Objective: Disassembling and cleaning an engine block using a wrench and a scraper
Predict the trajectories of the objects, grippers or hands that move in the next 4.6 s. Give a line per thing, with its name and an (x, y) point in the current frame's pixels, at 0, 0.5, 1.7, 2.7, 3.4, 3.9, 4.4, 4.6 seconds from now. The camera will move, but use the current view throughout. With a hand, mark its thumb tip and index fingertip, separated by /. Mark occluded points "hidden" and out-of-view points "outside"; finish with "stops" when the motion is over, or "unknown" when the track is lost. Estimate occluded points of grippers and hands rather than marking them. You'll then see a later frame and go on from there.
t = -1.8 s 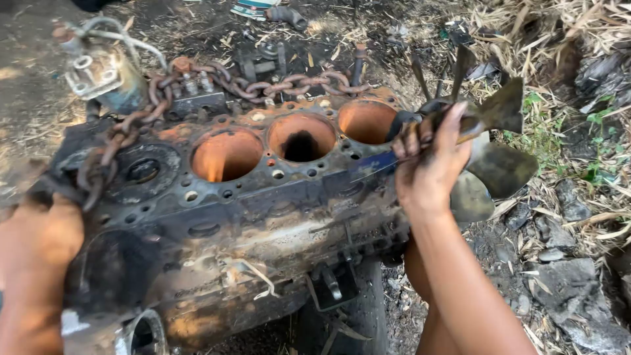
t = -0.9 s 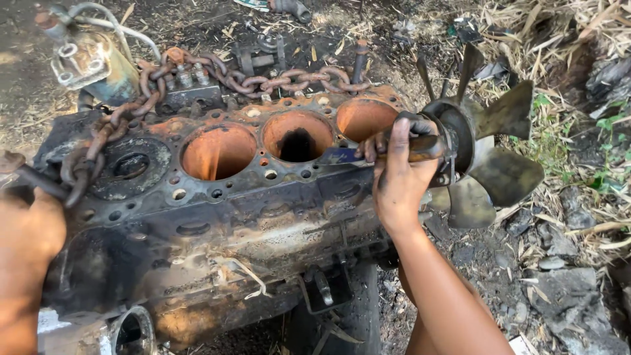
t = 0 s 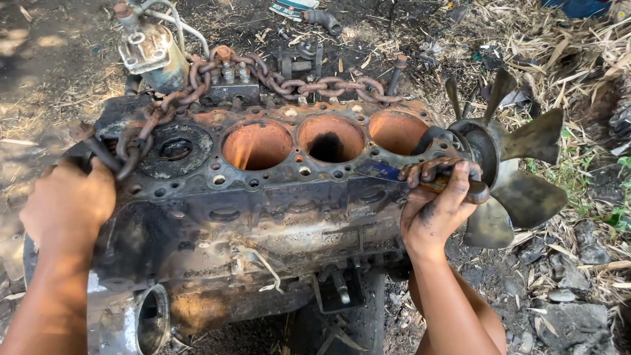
blue-bladed scraper with wooden handle: (422, 180) (420, 181) (416, 182) (402, 178) (337, 194) (329, 193) (327, 172) (335, 169)
right hand: (467, 165)/(446, 172) (460, 168)/(449, 172) (456, 170)/(448, 174) (431, 171)/(420, 168) (335, 228)/(301, 190) (342, 199)/(319, 164) (336, 189)/(343, 148) (367, 143)/(364, 113)

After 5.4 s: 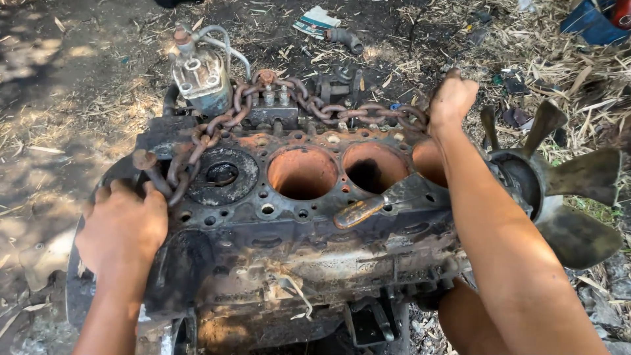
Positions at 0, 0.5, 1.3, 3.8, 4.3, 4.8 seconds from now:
left hand: (147, 189)/(129, 203) (139, 178)/(125, 193) (147, 120)/(150, 137) unknown
right hand: (455, 73)/(447, 84) (453, 72)/(447, 81) (437, 76)/(441, 86) unknown

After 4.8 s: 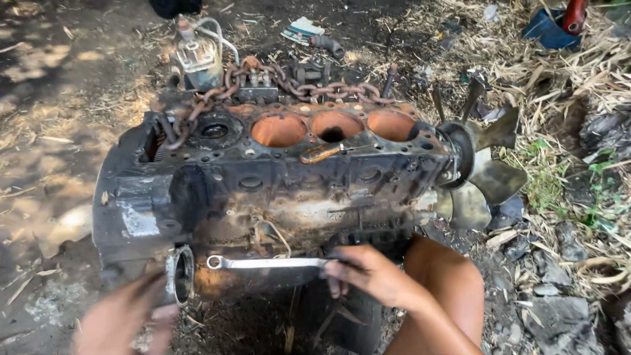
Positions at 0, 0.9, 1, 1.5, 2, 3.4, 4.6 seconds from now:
silver ring wrench: (281, 263) (340, 217) (351, 212) (381, 128) (404, 65) (451, 58) (356, 279)
left hand: (214, 304)/(201, 264) (302, 243)/(302, 228) (297, 240)/(297, 218) (206, 131)/(173, 93) (203, 129)/(170, 94) (204, 129)/(174, 95) (312, 236)/(313, 235)
right hand: (328, 267)/(326, 277) (360, 212)/(350, 212) (372, 204)/(364, 206) (410, 79)/(413, 84) (413, 79)/(407, 74) (498, 44)/(488, 45) (349, 242)/(339, 259)

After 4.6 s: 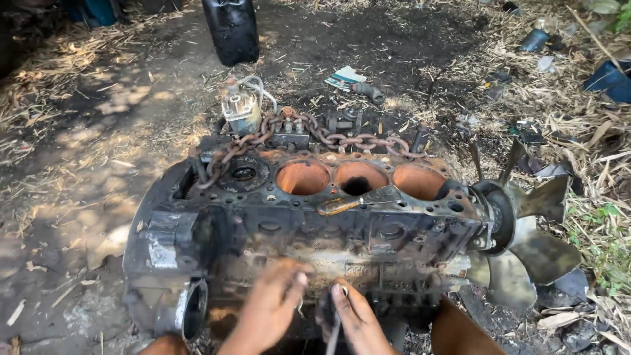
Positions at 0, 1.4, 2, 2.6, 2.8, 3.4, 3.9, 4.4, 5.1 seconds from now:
blue-bladed scraper with wooden handle: (358, 202) (358, 202) (358, 202) (358, 202) (358, 202) (358, 202) (392, 223) (370, 221) (389, 222)
silver ring wrench: (335, 330) outside outside outside outside outside outside stops
left hand: (300, 277)/(303, 274) outside outside outside outside outside (254, 305)/(252, 295) (191, 183)/(156, 171) (189, 186)/(177, 177)
right hand: (337, 287)/(327, 304) (324, 334)/(332, 322) (331, 326)/(337, 306) (328, 332)/(340, 318) (345, 329)/(348, 297) (333, 229)/(337, 197) (381, 217)/(390, 205) (367, 216)/(378, 213) (396, 212)/(407, 207)

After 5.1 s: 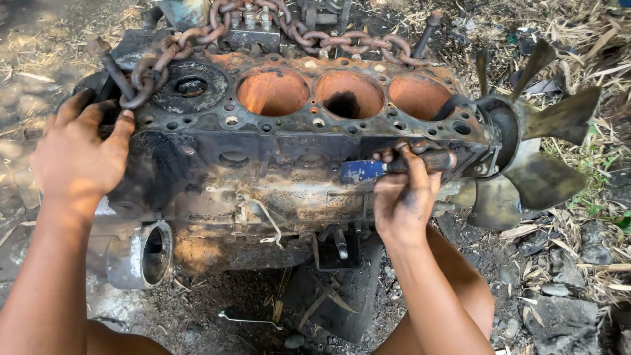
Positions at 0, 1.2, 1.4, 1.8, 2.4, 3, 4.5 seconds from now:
blue-bladed scraper with wooden handle: (396, 166) (392, 162) (388, 167) (361, 174) (378, 136) (154, 121) (214, 97)
left hand: (126, 121)/(106, 108) (127, 120)/(105, 108) (128, 122)/(109, 111) (127, 122)/(110, 110) (132, 123)/(111, 114) (140, 121)/(125, 116) (146, 118)/(132, 116)
right hand: (408, 153)/(422, 146) (397, 145)/(414, 144) (396, 148)/(411, 147) (369, 153)/(376, 154) (425, 72)/(425, 74) (159, 80)/(164, 82) (272, 49)/(265, 85)

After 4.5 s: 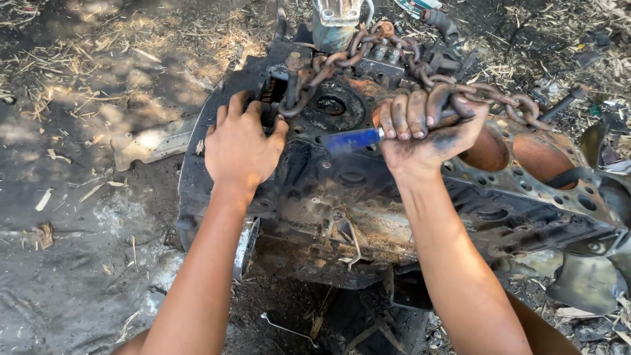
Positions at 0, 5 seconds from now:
long gray metal cover plate: (156, 142) (149, 229)
left hand: (280, 123)/(261, 117) (165, 218)/(142, 208)
right hand: (454, 98)/(430, 126) (413, 187)/(417, 161)

